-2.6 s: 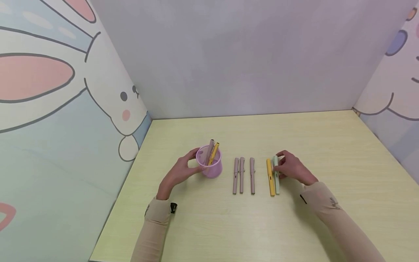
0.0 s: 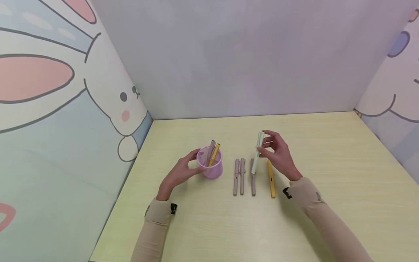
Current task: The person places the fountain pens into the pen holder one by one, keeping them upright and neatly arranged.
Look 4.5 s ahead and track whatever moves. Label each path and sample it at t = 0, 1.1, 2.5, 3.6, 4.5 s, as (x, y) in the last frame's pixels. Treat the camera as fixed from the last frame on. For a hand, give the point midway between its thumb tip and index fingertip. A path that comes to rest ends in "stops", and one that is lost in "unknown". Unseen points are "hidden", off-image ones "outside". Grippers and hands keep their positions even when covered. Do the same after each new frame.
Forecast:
mint green fountain pen: (257, 153) (241, 150) (225, 146) (217, 157) (217, 157)
right hand: (262, 141) (245, 138) (230, 133) (227, 140) (256, 138)

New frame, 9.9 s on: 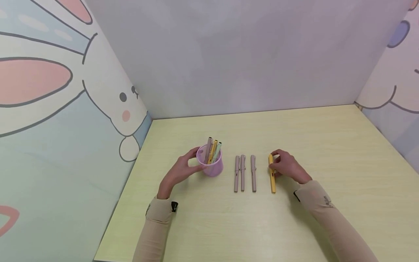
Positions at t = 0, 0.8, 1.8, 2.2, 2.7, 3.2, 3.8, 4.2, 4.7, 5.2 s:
yellow fountain pen: (272, 174) (270, 166) (263, 157) (260, 155) (256, 152) (250, 150) (244, 146) (240, 145) (235, 144) (230, 143)
right hand: (272, 163) (272, 153) (266, 144) (264, 142) (260, 140) (254, 138) (249, 134) (245, 133) (240, 132) (236, 131)

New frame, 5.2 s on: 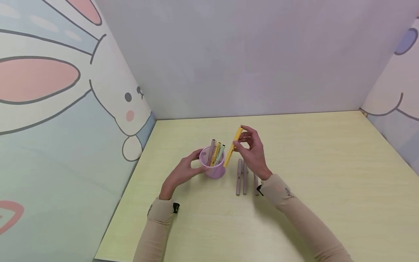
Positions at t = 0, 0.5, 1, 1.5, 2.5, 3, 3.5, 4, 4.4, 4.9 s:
yellow fountain pen: (232, 147) (231, 146) (229, 145) (204, 159) stops
right hand: (239, 135) (237, 134) (235, 133) (234, 138) (256, 140) (262, 143) (266, 149) (267, 156) (265, 160) (261, 164)

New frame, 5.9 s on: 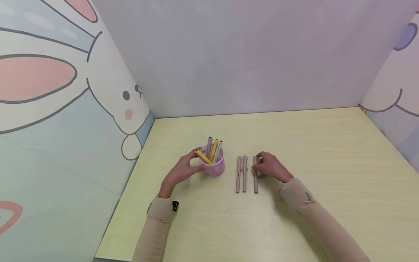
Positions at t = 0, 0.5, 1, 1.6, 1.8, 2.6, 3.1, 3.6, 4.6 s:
mauve fountain pen: (255, 175) (256, 175) (257, 175) (258, 168) (257, 164) (253, 154) (247, 149) (240, 145) (230, 141)
right hand: (256, 164) (256, 165) (257, 164) (258, 156) (258, 152) (256, 142) (250, 138) (244, 134) (236, 130)

